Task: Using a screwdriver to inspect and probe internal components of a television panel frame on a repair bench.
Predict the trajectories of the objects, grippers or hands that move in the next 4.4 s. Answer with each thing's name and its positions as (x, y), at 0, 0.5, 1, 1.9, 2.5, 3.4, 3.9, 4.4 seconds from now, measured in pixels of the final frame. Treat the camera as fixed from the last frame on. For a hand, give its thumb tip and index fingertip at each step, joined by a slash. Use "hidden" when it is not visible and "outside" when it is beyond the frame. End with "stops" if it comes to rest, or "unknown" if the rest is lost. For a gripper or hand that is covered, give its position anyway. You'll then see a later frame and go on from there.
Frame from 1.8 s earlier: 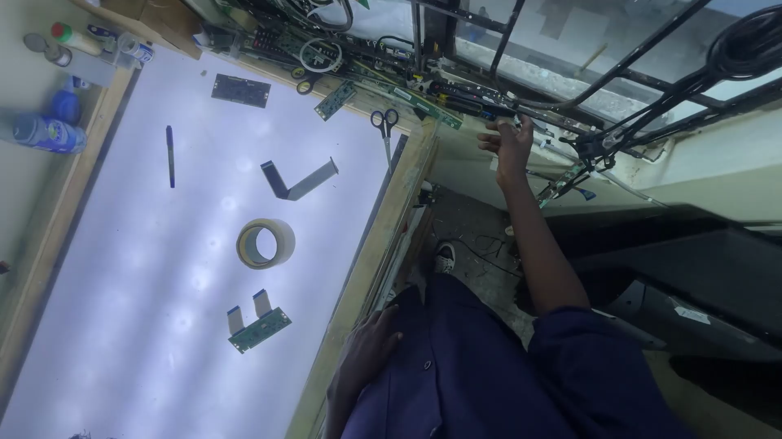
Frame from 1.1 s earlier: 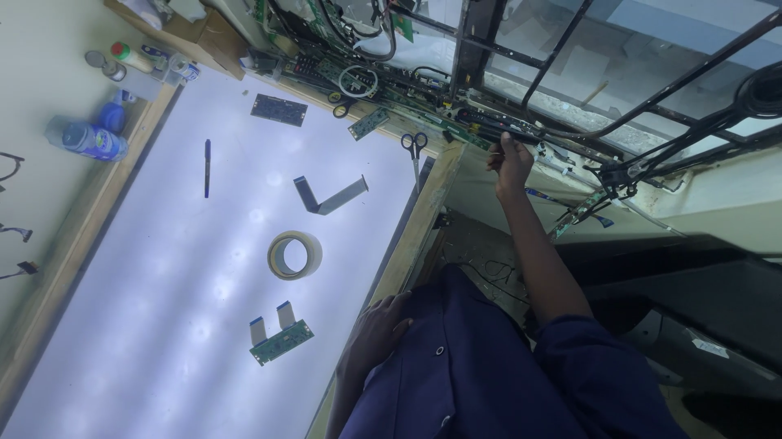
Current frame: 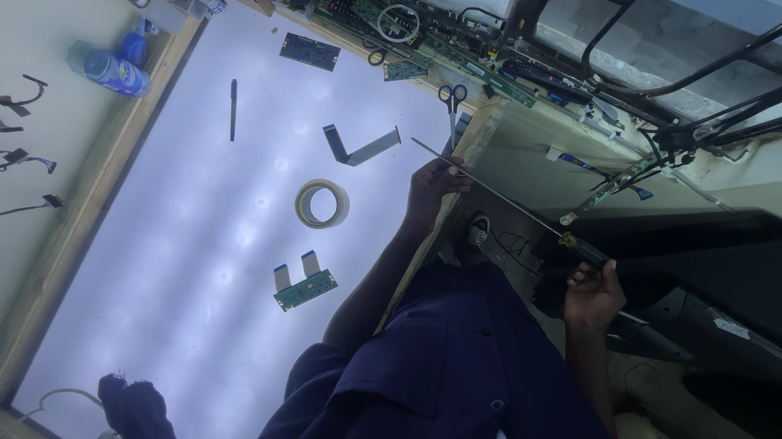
long screwdriver with black and yellow handle: (525, 213) (524, 185) (410, 173) (380, 184) (384, 176) (394, 164) (422, 177) (409, 180)
long green circuit board strip: (501, 85) (501, 85) (501, 85) (417, 93) (424, 90) stops
left hand: (456, 168)/(463, 161) (434, 176)/(429, 148) (423, 160)/(437, 171) (396, 173)/(412, 179) (402, 166)/(418, 172) (395, 154)/(424, 159) (418, 165)/(447, 158) (405, 168)/(433, 162)
right hand: (614, 262)/(599, 267) (607, 231)/(596, 239) (539, 155)/(527, 154) (440, 114)/(436, 116) (481, 76)/(468, 74) (449, 135)/(445, 131) (517, 116)/(511, 108) (572, 88)/(594, 73)

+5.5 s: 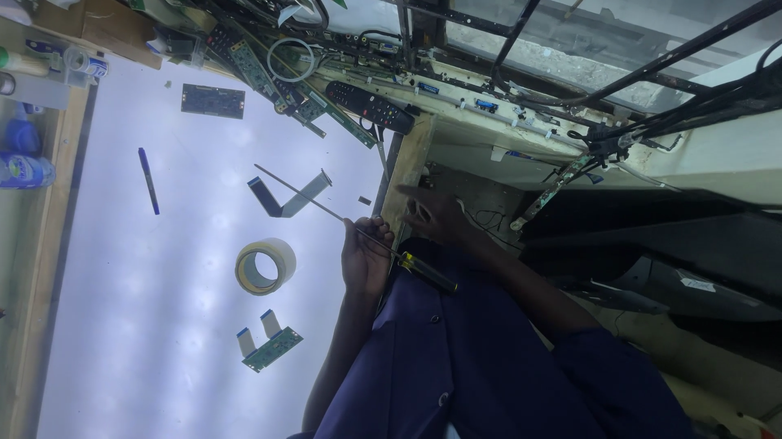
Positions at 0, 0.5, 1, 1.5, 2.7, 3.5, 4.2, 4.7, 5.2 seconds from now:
long screwdriver with black and yellow handle: (362, 232) (466, 240) (538, 258) (550, 255) (556, 244) (561, 253) (565, 254) (568, 264) (570, 280)
left hand: (344, 223)/(370, 221) (475, 230)/(485, 235) (443, 144)/(446, 136) (441, 117)/(443, 92) (454, 132)/(472, 105) (474, 112)/(477, 108) (477, 119)/(486, 123) (490, 122)/(498, 111) (476, 119)/(488, 100)
right hand: (401, 216)/(397, 187) (458, 258)/(460, 231) (546, 262)/(531, 244) (557, 254)/(538, 239) (562, 242)/(546, 230) (566, 253)/(551, 239) (571, 253)/(555, 238) (574, 263)/(559, 247) (575, 277)/(563, 264)

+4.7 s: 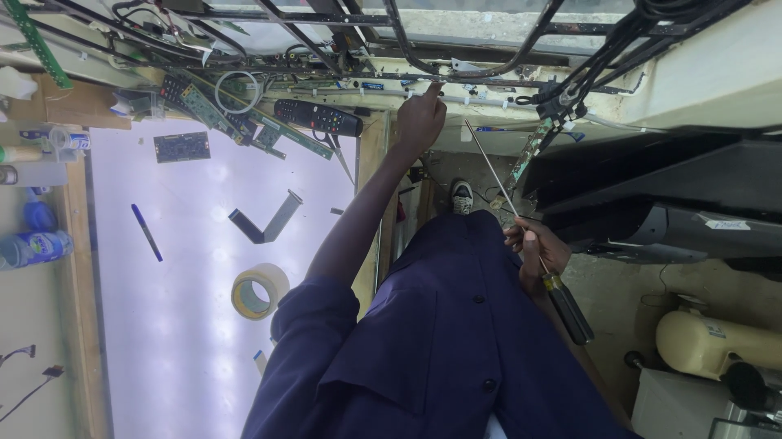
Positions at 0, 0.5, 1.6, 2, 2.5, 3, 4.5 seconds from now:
long screwdriver with black and yellow handle: (528, 233) (534, 249) (542, 252) (540, 250) (531, 250) (523, 256) (536, 285)
left hand: (436, 101)/(443, 87) (424, 100)/(432, 78) (444, 92)/(448, 88) (420, 92)/(419, 87) (377, 101)/(385, 90) (408, 109)/(415, 101) (428, 103)/(430, 74)
right hand: (532, 231)/(516, 217) (537, 245)/(525, 233) (548, 249)/(531, 234) (544, 248)/(527, 233) (533, 247)/(518, 235) (526, 253)/(512, 238) (536, 287)/(526, 264)

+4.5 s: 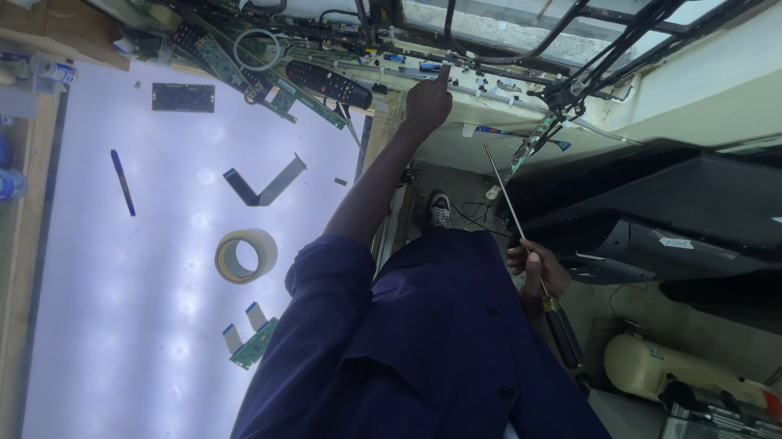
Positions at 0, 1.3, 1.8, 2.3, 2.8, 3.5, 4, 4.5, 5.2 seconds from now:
long screwdriver with black and yellow handle: (532, 256) (533, 253) (529, 249) (543, 253) (540, 250) (542, 251) (543, 252) (542, 253) (509, 267)
left hand: (440, 91)/(446, 65) (438, 102)/(450, 68) (429, 101)/(437, 66) (443, 91)/(462, 73) (435, 94)/(452, 66) (429, 96)/(442, 66) (439, 95)/(457, 71) (473, 121)/(481, 106) (422, 200)/(436, 192)
right hand: (532, 257)/(523, 238) (535, 254)/(528, 235) (530, 251)/(523, 233) (546, 252)/(535, 241) (545, 249)/(533, 237) (547, 250)/(534, 239) (547, 251)/(536, 239) (547, 250)/(536, 239) (519, 272)/(508, 253)

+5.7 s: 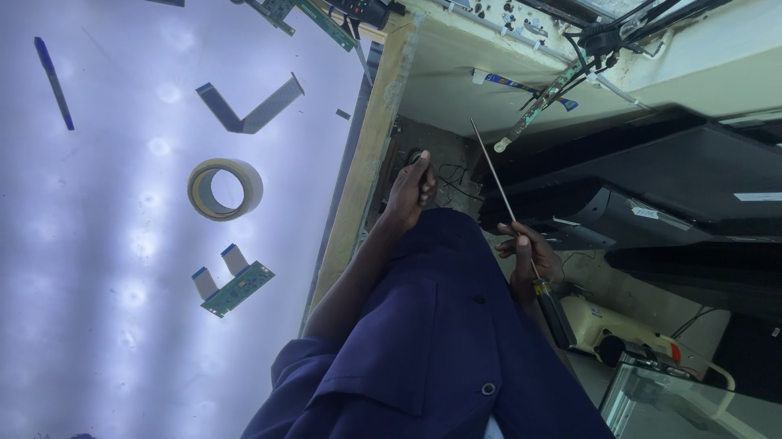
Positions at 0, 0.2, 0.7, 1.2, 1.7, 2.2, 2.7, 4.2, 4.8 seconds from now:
long screwdriver with black and yellow handle: (519, 235) (521, 234) (527, 244) (509, 240) (498, 183) (452, 213) (405, 418) outside outside
left hand: (423, 156)/(437, 184) (420, 158)/(424, 176) (413, 154)/(419, 151) (384, 154)/(391, 154) (339, 175)/(348, 171) (311, 291)/(310, 278) outside outside outside
right hand: (526, 235)/(517, 220) (520, 239)/(519, 219) (543, 246)/(519, 232) (529, 241)/(503, 233) (510, 174)/(485, 182) (451, 213)/(439, 217) (395, 366)/(399, 365) outside outside

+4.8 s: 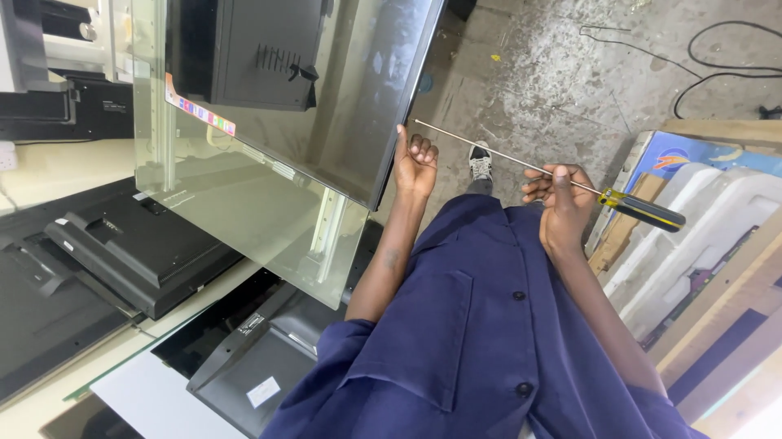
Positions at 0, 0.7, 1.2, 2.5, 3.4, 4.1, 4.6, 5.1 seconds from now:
long screwdriver with black and yellow handle: (556, 177) (545, 172) (531, 175) (530, 178) (516, 173) (521, 172) (513, 174) (510, 170)
left hand: (401, 129)/(409, 138) (399, 129)/(407, 133) (398, 130)/(406, 133) (446, 125)/(466, 138) (447, 128)/(463, 135) (443, 124)/(454, 139) (435, 122)/(450, 137) (433, 120)/(447, 134)
right hand: (560, 166)/(546, 169) (547, 164)/(535, 165) (528, 173)/(524, 168) (525, 212)/(530, 186) (612, 223)/(617, 204) (612, 222)/(612, 218) (622, 208)/(602, 240) (588, 219)/(597, 208)

